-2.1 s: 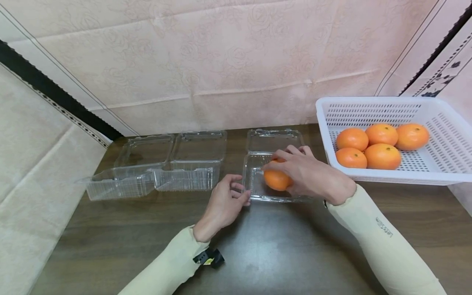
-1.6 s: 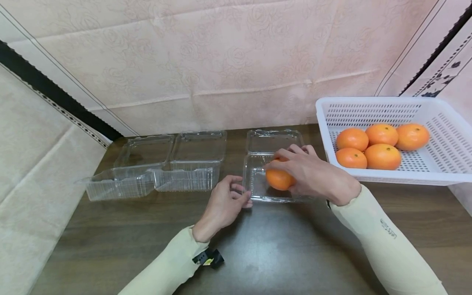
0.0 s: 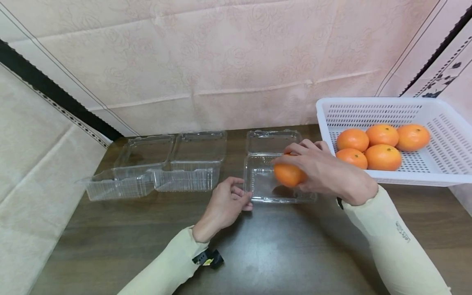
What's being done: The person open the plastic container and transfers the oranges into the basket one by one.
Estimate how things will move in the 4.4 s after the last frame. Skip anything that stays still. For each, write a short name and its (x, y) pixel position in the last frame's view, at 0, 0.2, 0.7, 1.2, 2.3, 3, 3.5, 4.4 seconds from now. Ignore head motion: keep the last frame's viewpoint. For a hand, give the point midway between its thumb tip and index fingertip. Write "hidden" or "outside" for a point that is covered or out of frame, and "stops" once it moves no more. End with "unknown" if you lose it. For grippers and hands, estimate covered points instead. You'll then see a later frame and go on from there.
orange: (289, 172) (290, 171) (295, 169) (301, 166) (310, 161) (317, 159) (326, 155) (335, 151)
right hand: (285, 177) (287, 176) (292, 173) (296, 170) (303, 168) (313, 161) (319, 157) (325, 154)

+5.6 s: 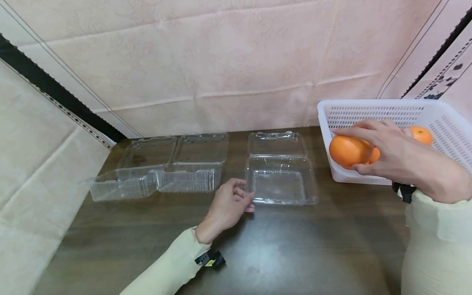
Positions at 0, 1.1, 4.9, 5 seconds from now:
right hand: (343, 151) (346, 152) (330, 158) (324, 155)

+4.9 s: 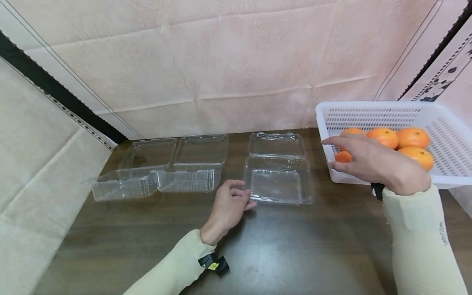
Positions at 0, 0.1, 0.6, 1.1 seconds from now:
clear plastic clamshell container: (277, 169) (277, 168) (266, 164) (260, 162)
left hand: (246, 188) (245, 186) (238, 182) (234, 181)
right hand: (327, 159) (322, 155) (291, 181) (291, 186)

